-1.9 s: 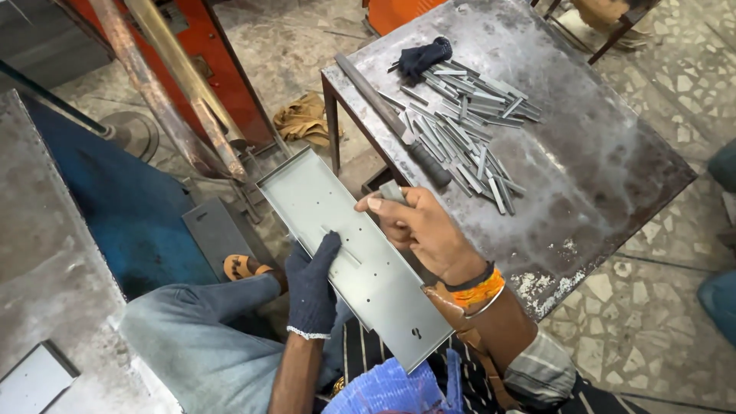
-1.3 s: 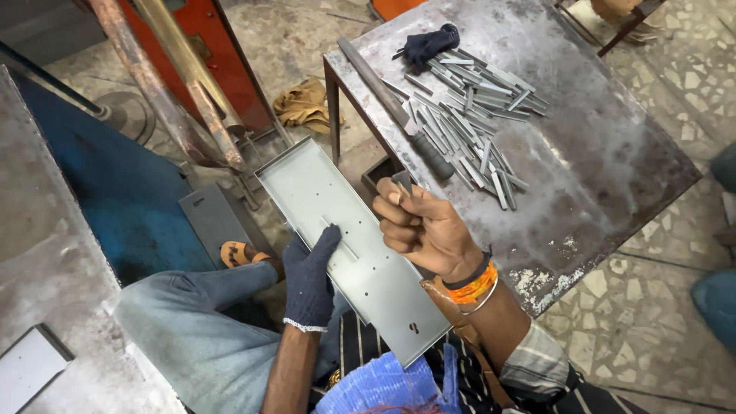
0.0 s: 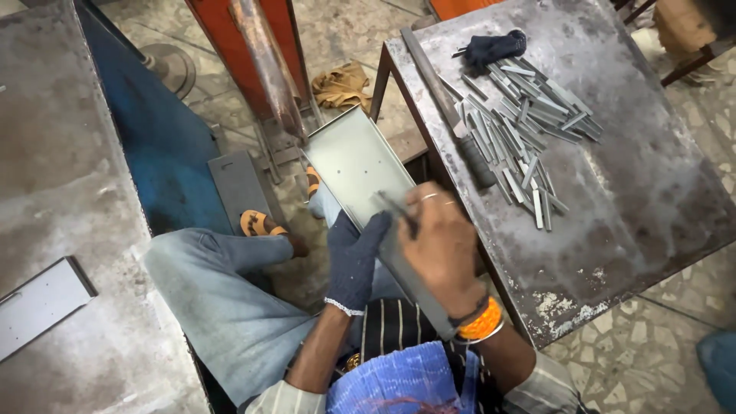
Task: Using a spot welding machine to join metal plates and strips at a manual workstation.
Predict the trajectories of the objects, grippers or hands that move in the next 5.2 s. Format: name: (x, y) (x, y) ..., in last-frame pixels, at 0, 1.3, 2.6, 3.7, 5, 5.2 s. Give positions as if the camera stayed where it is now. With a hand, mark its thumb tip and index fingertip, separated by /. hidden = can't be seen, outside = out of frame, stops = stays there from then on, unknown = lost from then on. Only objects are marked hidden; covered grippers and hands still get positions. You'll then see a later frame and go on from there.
grey perforated metal plate: (377, 213) (284, 215) (267, 186) (275, 188) outside outside
small flat metal spacer: (397, 209) (340, 196) (336, 188) hidden (192, 382) (194, 358)
narrow metal strip: hidden (319, 166) (303, 149) (307, 150) hidden hidden
left hand: (380, 216)/(379, 202) (282, 219)/(277, 202) (244, 162)/(247, 142) (254, 179)/(253, 157) outside (132, 344)/(88, 350)
right hand: (403, 221)/(414, 201) (323, 192)/(324, 160) (316, 187)/(312, 147) (322, 201)/(352, 203) (188, 386)/(199, 386) (194, 361)/(200, 364)

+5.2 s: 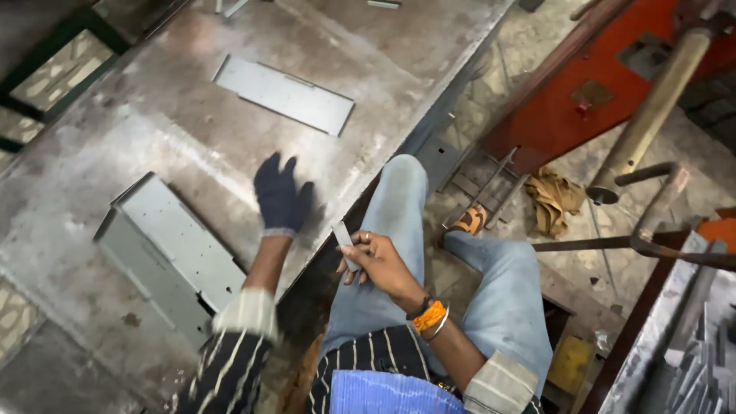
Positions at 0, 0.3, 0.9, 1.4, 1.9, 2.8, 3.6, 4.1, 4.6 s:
grey perforated metal plate: (284, 94) (296, 102) (360, 171) (435, 199) (564, 330) (632, 383) (654, 385) (554, 310) (519, 236)
small flat metal spacer: (345, 245) (364, 236) (384, 227) (488, 214) (601, 343) hidden outside (544, 286) (529, 224)
left hand: (310, 184)/(293, 158) (373, 150)/(348, 122) (381, 185)/(352, 140) (428, 181)/(430, 164) (551, 285)/(550, 280) (611, 341)/(607, 324) (632, 343)/(625, 330) (534, 279)/(539, 272) (507, 227)/(507, 211)
right hand: (346, 247)/(341, 251) (364, 238)/(359, 241) (385, 229)/(379, 232) (483, 217)/(477, 218) (583, 322)/(581, 339) (636, 413)/outside outside (543, 298)/(556, 295) (529, 231)/(541, 231)

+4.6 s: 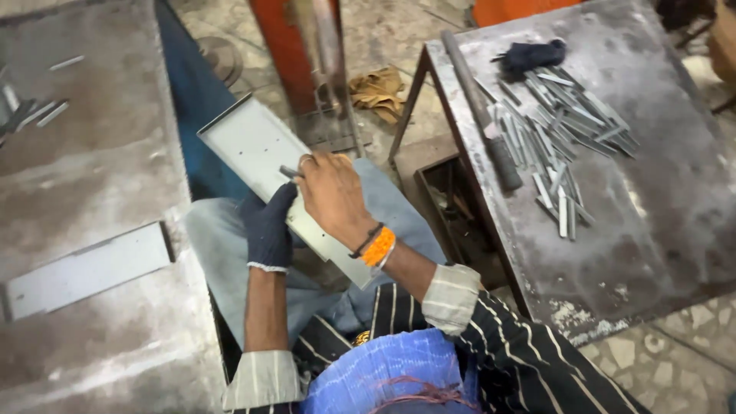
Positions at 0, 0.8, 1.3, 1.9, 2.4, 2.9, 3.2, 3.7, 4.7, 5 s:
grey perforated metal plate: (290, 190) (287, 186) (283, 184) (314, 177) (322, 185) (328, 182) (327, 181) (328, 184) (306, 129) (307, 137)
small flat metal spacer: (291, 174) (310, 176) (322, 178) (364, 174) (372, 179) (376, 170) (375, 168) (377, 174) hidden hidden
narrow metal strip: hidden (295, 169) (305, 157) (343, 146) (350, 145) (357, 143) (356, 142) (360, 146) hidden hidden
left hand: (288, 188)/(282, 175) (284, 183)/(278, 169) (282, 188)/(271, 172) (304, 168)/(301, 151) (309, 170)/(305, 151) (315, 163)/(315, 150) (315, 162)/(315, 149) (316, 163)/(312, 145) (298, 139)/(278, 95) (298, 143)/(278, 96)
right hand: (297, 178)/(305, 168) (305, 184)/(305, 166) (312, 172)/(313, 149) (349, 168)/(349, 136) (355, 168)/(358, 136) (359, 167)/(367, 142) (359, 163)/(369, 138) (356, 169)/(368, 153) (351, 153)/(351, 118) (354, 159)/(355, 131)

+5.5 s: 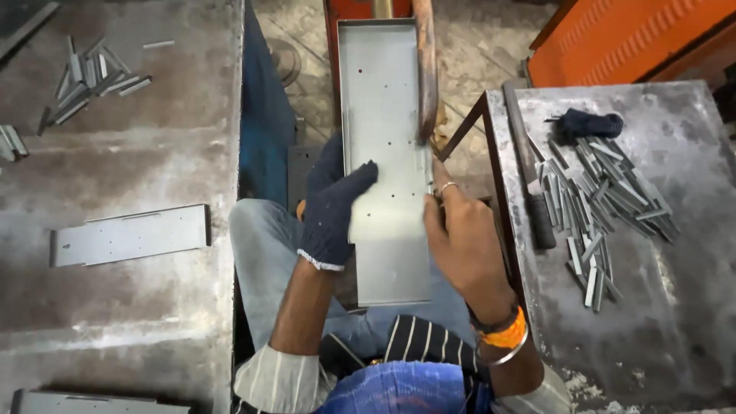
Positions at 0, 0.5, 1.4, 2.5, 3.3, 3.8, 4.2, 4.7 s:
grey perforated metal plate: (385, 161) (328, 210) (167, 355) hidden hidden hidden hidden hidden
grey perforated metal plate: (130, 236) (130, 236) (130, 236) (153, 229) (203, 248) (319, 234) (425, 240) (461, 241)
small flat metal spacer: hidden hidden (232, 294) (261, 287) (267, 245) (392, 234) (481, 226) (579, 239)
narrow metal strip: (422, 164) (356, 187) hidden hidden hidden hidden hidden hidden
left hand: (372, 169)/(361, 130) (313, 216)/(302, 177) (132, 358)/(128, 359) (221, 205)/(178, 181) (229, 241)/(185, 233) (304, 208)/(308, 202) (422, 214)/(420, 204) (457, 215)/(452, 203)
right hand: (426, 199)/(430, 162) (372, 246)/(374, 197) (228, 287)/(238, 294) (258, 279)/(260, 289) (265, 239)/(265, 248) (344, 203)/(335, 213) (475, 216)/(472, 222) (577, 240)/(595, 238)

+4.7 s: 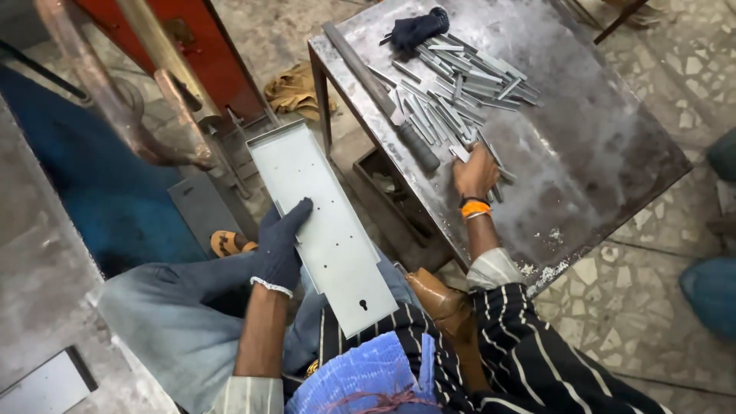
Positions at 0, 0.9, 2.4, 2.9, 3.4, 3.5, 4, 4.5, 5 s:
grey perforated metal plate: (322, 228) (311, 212) (177, 248) (161, 253) (161, 253) (159, 254) (160, 256) (154, 257) (157, 231)
small flat metal spacer: (459, 154) (333, 165) (222, 213) (221, 218) (219, 218) (217, 218) (241, 207) (224, 197) hidden
narrow metal strip: hidden hidden (203, 203) (195, 200) (195, 201) (194, 201) (217, 184) (204, 180) (208, 168)
left hand: (306, 204)/(304, 191) (292, 195)/(292, 184) (181, 237)/(176, 228) (181, 247)/(170, 234) (185, 249)/(171, 239) (182, 251)/(171, 239) (179, 240)/(173, 216) (160, 234)/(156, 207) (156, 210)/(157, 191)
right hand: (458, 156)/(472, 147) (323, 175)/(330, 158) (212, 214)/(223, 204) (204, 214)/(216, 205) (203, 217)/(218, 210) (203, 217)/(221, 215) (219, 203)/(241, 196) (196, 196)/(226, 192) (210, 196)/(239, 181)

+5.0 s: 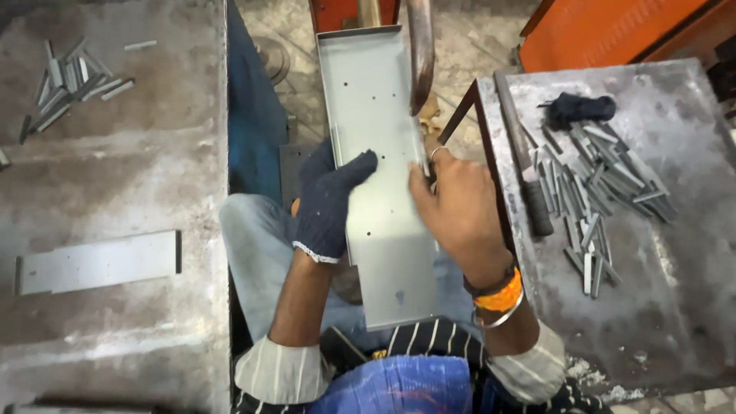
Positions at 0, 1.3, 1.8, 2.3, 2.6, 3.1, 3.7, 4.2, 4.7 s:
grey perforated metal plate: (378, 177) (359, 166) (285, 191) (177, 351) outside outside stops
grey perforated metal plate: (98, 262) (98, 262) (98, 262) (98, 262) (98, 262) (98, 262) (147, 259) (194, 300) (237, 238)
small flat metal spacer: hidden hidden hidden (215, 282) (216, 340) (240, 333) (245, 328) (235, 321) (272, 214)
narrow metal strip: (419, 145) (397, 142) (327, 161) hidden hidden hidden hidden hidden hidden
left hand: (369, 159)/(369, 145) (347, 151)/(346, 133) (286, 192)/(279, 170) (152, 349)/(153, 343) outside (132, 343)/(91, 347) (208, 234)/(146, 199) (222, 283)/(150, 282) (215, 226)/(213, 210)
right hand: (412, 167)/(431, 166) (406, 197)/(416, 193) (325, 191)/(359, 193) (223, 292)/(235, 292) (209, 336)/(222, 342) (232, 329)/(241, 335) (241, 321)/(242, 331) (230, 313)/(231, 326) (261, 226)/(259, 218)

